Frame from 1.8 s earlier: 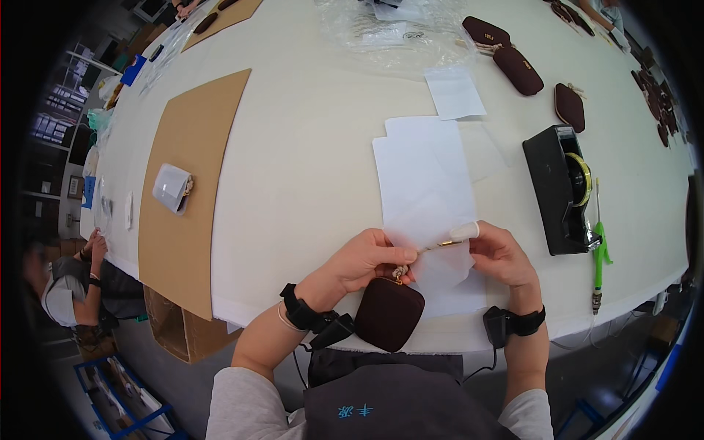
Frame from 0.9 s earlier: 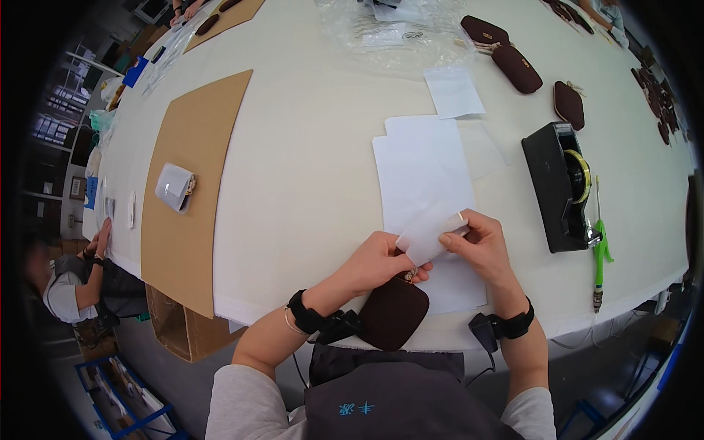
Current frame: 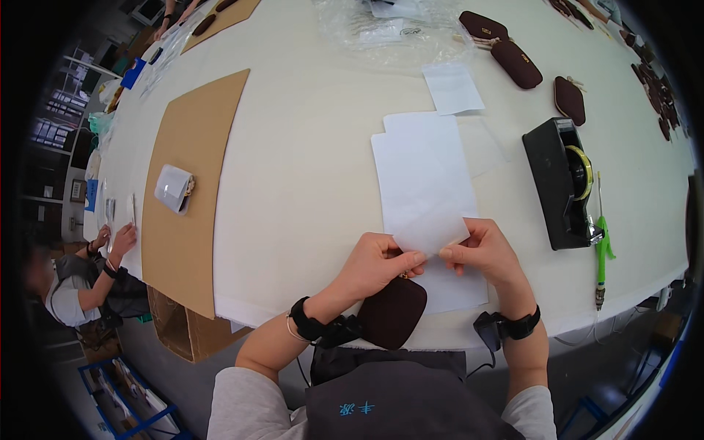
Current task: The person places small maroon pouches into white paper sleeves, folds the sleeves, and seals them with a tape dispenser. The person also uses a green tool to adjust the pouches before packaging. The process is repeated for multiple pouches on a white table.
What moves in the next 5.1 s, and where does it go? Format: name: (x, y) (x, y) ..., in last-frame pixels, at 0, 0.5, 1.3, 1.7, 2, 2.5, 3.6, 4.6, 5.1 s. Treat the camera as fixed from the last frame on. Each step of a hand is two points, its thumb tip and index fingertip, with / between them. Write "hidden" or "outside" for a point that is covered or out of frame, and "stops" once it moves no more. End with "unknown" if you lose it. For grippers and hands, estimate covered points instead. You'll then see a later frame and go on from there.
maroon zip pouch: (393, 313) (395, 312) (410, 313) (407, 310) (406, 310) (406, 308) (402, 313) stops
translucent white wrapping paper: (430, 232) (435, 232) (435, 230) (431, 229) (432, 229) (431, 226) (430, 230) (432, 241) (438, 263)
left hand: (421, 255)/(423, 257) (408, 251)/(412, 237) (409, 276)/(423, 273) (403, 268)/(412, 263) (405, 274)/(419, 270) (405, 263)/(418, 256) (415, 251)/(419, 251) (416, 254)/(420, 252) (407, 252)/(411, 250)

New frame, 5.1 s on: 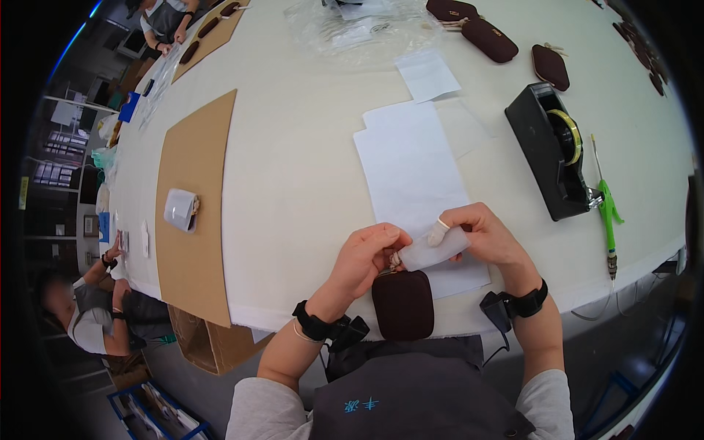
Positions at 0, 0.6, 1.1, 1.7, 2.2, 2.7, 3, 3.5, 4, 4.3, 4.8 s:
maroon zip pouch: (403, 305) (406, 301) (412, 325) (410, 316) (407, 316) (406, 317) (410, 320) (425, 325) (433, 329) (427, 328) (427, 328)
translucent white wrapping paper: (433, 249) (425, 231) (430, 252) (428, 237) (428, 247) (427, 243) (424, 244) (420, 239) (428, 240) (452, 238) (452, 246)
piece of clear tape: hidden hidden hidden hidden hidden hidden hidden (577, 180) (590, 214) (489, 264) (454, 251)
left hand: (401, 241)/(405, 239) (400, 240)/(401, 234) (417, 261)/(432, 256) (417, 257)/(421, 249) (408, 253)/(411, 253) (411, 256)/(408, 250) (408, 255)/(409, 257) (407, 252)/(406, 258) (419, 252)/(418, 259) (439, 253)/(437, 259) (438, 252)/(439, 266)
right hand: (443, 238)/(432, 242) (425, 240)/(421, 232) (434, 245)/(423, 246) (436, 247)/(434, 240) (441, 247)/(436, 242) (438, 235)/(427, 229) (468, 223)/(461, 211) (587, 194)/(589, 182) (589, 218)/(602, 211) (499, 257)/(514, 244) (457, 247)/(468, 213)

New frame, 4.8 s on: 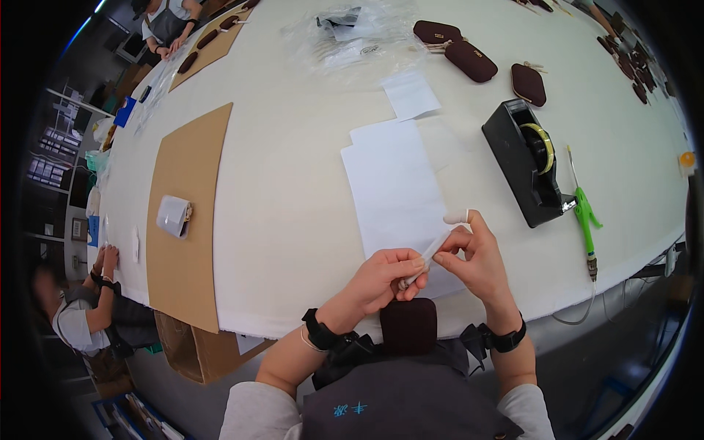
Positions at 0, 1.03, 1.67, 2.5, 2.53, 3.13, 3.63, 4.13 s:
maroon zip pouch: (408, 326) (370, 276) (360, 250) (351, 258) stops
maroon zip pouch with gold logo: (471, 60) (471, 60) (471, 58) (355, 206) (357, 214) (364, 245) (338, 276) (334, 272)
translucent white wrapping paper: (431, 252) (362, 190) (354, 194) hidden hidden hidden (332, 190) (332, 190)
translucent white wrapping paper: (438, 141) (438, 141) (438, 141) (438, 141) (438, 141) (438, 141) (428, 144) (435, 177)
left hand: (419, 258)/(420, 272) (354, 197)/(361, 210) (350, 206)/(355, 213) (332, 179)/(353, 178) (335, 183)/(352, 181) (336, 189)/(346, 190) (377, 218)/(376, 214) (359, 205)/(368, 216)
right hand: (436, 253)/(446, 222) (441, 223)/(434, 198) (457, 91)/(455, 68) (392, 231)/(387, 186) (392, 250)/(382, 203) (453, 144)/(437, 127) (449, 140)/(443, 131) (436, 178)/(434, 167)

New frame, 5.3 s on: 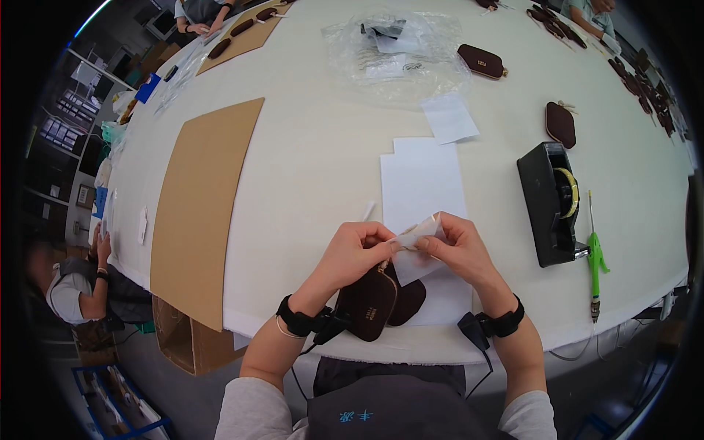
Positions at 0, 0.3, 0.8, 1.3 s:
translucent white wrapping paper: (417, 251) (402, 234) (412, 232) (418, 231)
left hand: (397, 246)/(398, 245) (379, 234)/(380, 239) (395, 245)/(395, 251) (411, 257)/(408, 255)
right hand: (421, 240)/(419, 238) (446, 238)/(437, 216) (425, 249)/(423, 242) (426, 234)/(430, 235)

